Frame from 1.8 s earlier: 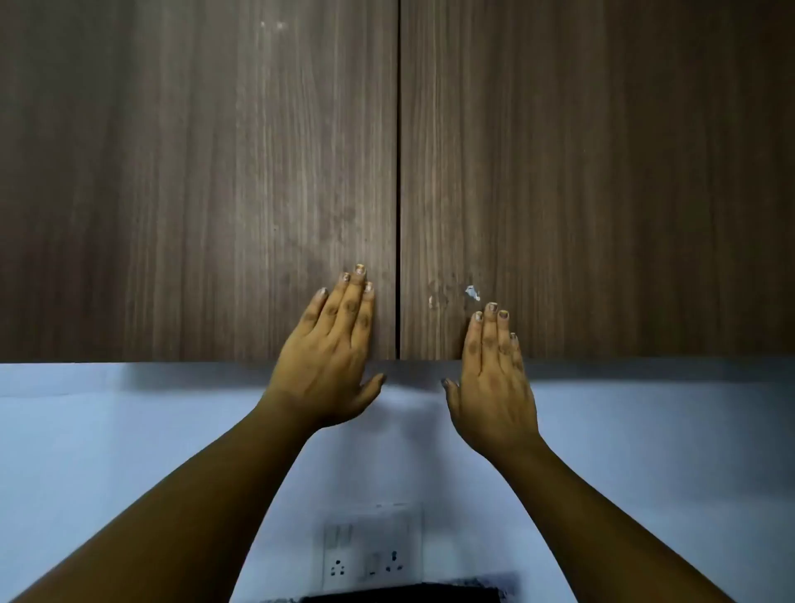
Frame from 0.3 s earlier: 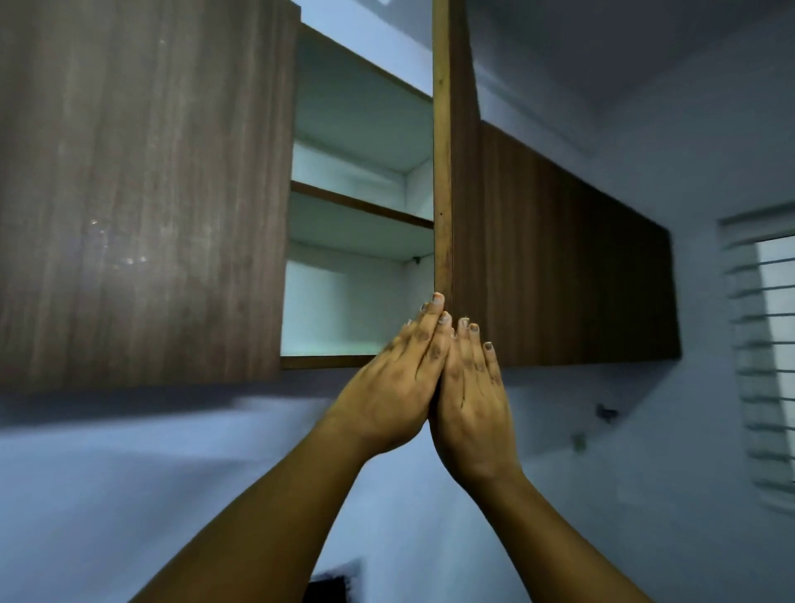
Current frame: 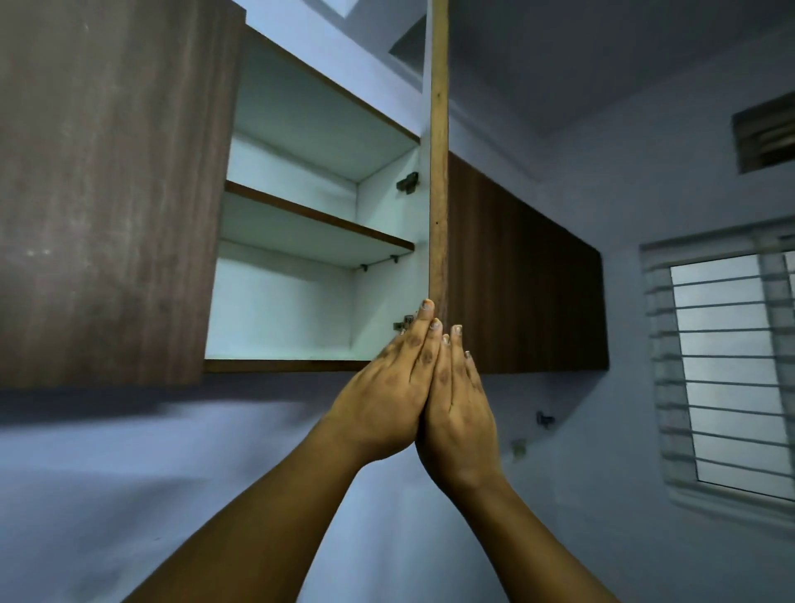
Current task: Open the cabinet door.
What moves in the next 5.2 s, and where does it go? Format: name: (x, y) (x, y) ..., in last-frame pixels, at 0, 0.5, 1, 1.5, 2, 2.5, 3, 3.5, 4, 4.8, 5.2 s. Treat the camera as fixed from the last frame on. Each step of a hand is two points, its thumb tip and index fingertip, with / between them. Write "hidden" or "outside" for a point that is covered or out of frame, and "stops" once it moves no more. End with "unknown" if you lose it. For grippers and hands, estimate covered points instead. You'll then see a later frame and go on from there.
wooden cabinet door: (437, 174) (533, 225) (569, 248) (566, 253) (536, 271) (536, 271) hidden hidden hidden hidden hidden
wooden cabinet door: (112, 193) (112, 193) (112, 193) (112, 193) (112, 193) (112, 193) outside outside outside outside hidden
left hand: (425, 376)/(439, 322) (580, 386)/(585, 326) (642, 390)/(640, 341) (581, 400)/(589, 350) (391, 403)/(400, 342) (197, 395)/(210, 329) (140, 379)/(151, 333) (154, 380)/(198, 335) (165, 400)/(181, 304) unknown
right hand: (423, 390)/(442, 342) (559, 387)/(591, 344) (614, 393)/(649, 352) (570, 402)/(602, 351) (394, 412)/(428, 356) (209, 407)/(259, 353) (166, 361)/(209, 336) (171, 364)/(205, 330) (141, 364)/(177, 310) unknown

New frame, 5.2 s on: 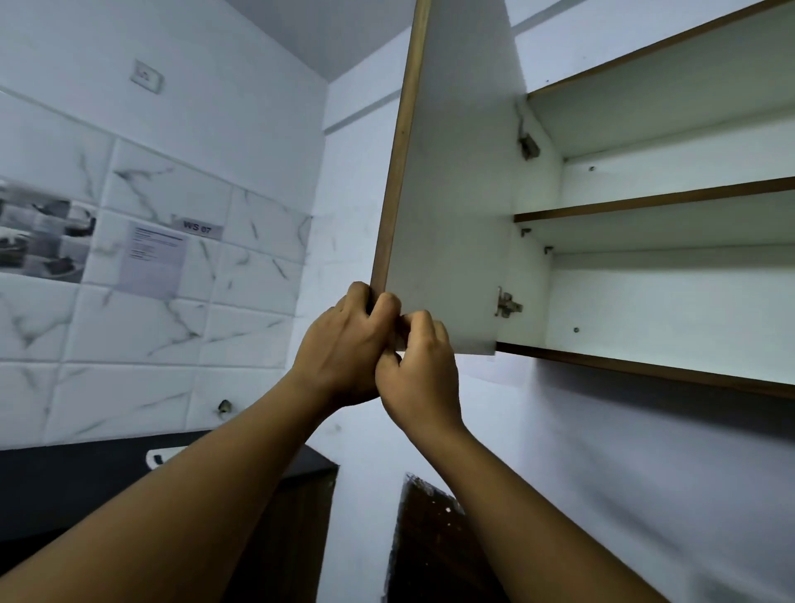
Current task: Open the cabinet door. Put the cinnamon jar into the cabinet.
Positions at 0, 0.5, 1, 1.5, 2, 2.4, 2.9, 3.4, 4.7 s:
wooden cabinet door: (453, 180) (413, 206) (446, 331) stops
left hand: (387, 353)/(380, 326) (311, 335)/(304, 319) (337, 347)/(339, 328) outside/(398, 578) outside outside outside outside outside
right hand: (389, 341)/(392, 326) (320, 337)/(336, 312) (342, 348)/(378, 304) outside/(419, 571) outside outside outside outside outside

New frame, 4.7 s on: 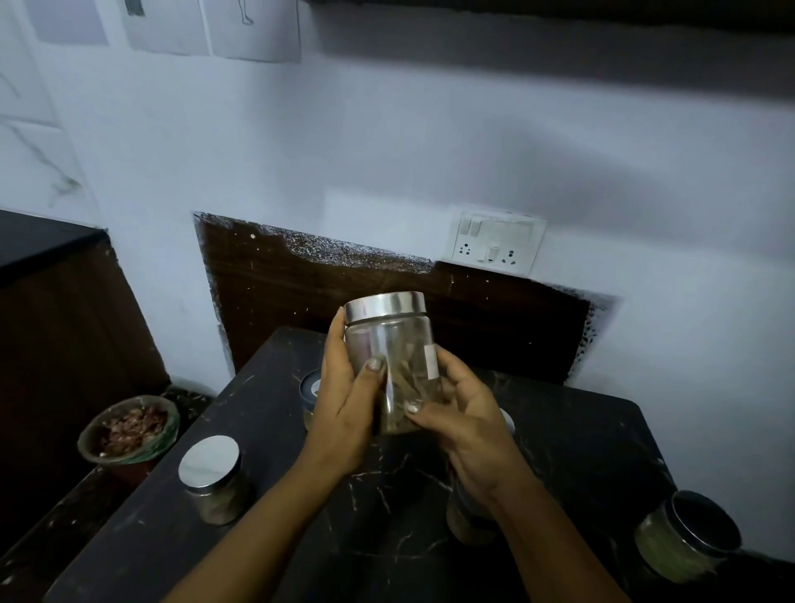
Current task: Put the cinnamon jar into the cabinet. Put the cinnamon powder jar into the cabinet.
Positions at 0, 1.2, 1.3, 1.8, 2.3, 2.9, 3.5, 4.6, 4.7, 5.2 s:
steel-lidded glass cinnamon jar: (393, 361) (414, 236) (426, 155) outside outside outside stops
steel-lidded glass cinnamon jar: (215, 480) (215, 480) hidden hidden hidden hidden hidden (221, 412) (234, 395) (262, 334)
left hand: (389, 358)/(351, 299) (403, 274)/(362, 193) (407, 212)/(370, 114) outside outside outside (244, 86)/(217, 21) (232, 453)/(202, 377) (260, 445)/(216, 353) (284, 354)/(254, 308)
right hand: (398, 415)/(410, 346) (418, 326)/(461, 222) (417, 268)/(467, 160) outside outside outside (232, 132)/(215, 22) (216, 437)/(265, 378) (225, 400)/(266, 361) (291, 333)/(289, 319)

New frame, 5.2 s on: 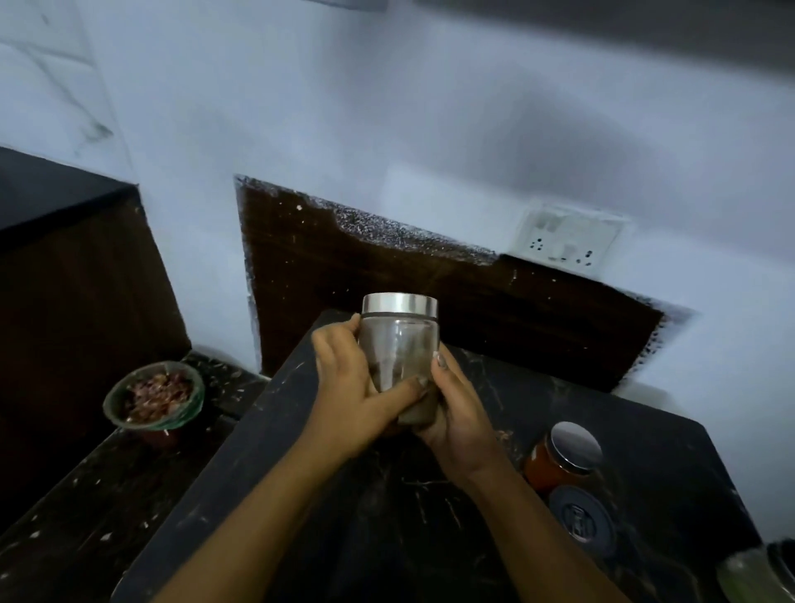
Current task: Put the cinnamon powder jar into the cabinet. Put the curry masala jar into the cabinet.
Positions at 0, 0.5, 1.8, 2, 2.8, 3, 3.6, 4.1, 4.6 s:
steel-lidded glass cinnamon jar: (400, 358) (415, 333) outside outside outside outside outside stops
left hand: (425, 383)/(372, 317) (441, 361)/(384, 292) (547, 14)/outside outside outside outside (475, 47)/outside (386, 384)/(384, 332) (387, 422)/(381, 363)
right hand: (422, 354)/(403, 331) (428, 358)/(432, 305) (520, 51)/outside outside outside outside (449, 67)/outside (385, 370)/(413, 328) (376, 407)/(403, 363)

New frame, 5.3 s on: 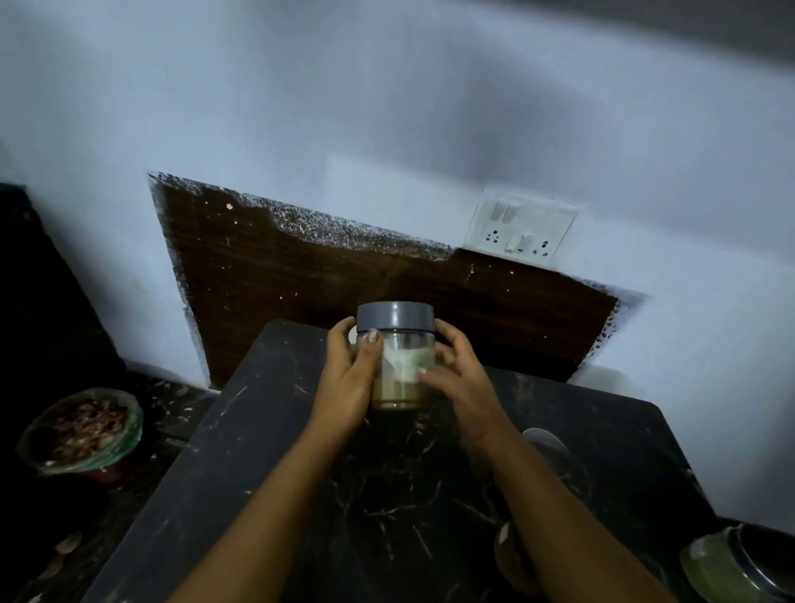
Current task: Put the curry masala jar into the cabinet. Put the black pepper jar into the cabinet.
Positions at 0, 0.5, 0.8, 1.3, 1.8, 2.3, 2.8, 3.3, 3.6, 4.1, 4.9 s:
gray-lidded garam masala jar: (396, 354) (503, 337) (519, 316) (598, 298) (630, 93) outside outside outside stops
left hand: (374, 332)/(363, 311) (552, 388)/(492, 308) (531, 364)/(480, 296) (568, 340)/(559, 305) (613, 132)/(620, 103) outside outside outside outside (628, 359)/(667, 282) outside
right hand: (414, 368)/(425, 323) (558, 352)/(534, 289) (575, 371)/(541, 295) (662, 385)/(628, 294) (650, 181)/(721, 99) outside outside outside outside (628, 336)/(664, 267) outside

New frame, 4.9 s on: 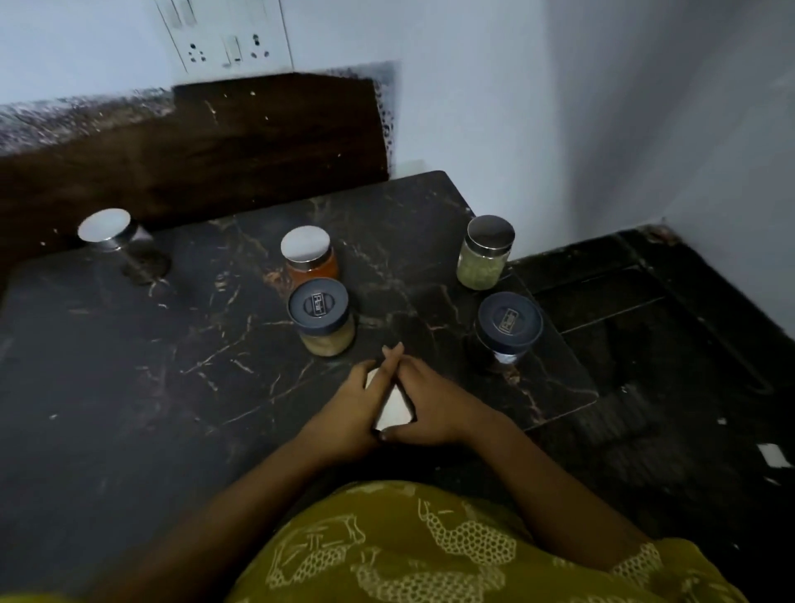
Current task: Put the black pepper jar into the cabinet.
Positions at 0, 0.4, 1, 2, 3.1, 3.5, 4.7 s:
steel-lidded black pepper jar: (390, 400) (399, 362) (397, 279) (204, 201) hidden hidden hidden
left hand: (399, 436)/(397, 339) (414, 392)/(379, 298) (430, 293)/(355, 235) (216, 233)/(164, 175) unknown
right hand: (376, 435)/(382, 346) (396, 374)/(407, 310) (418, 306)/(431, 257) (237, 249)/(242, 175) unknown

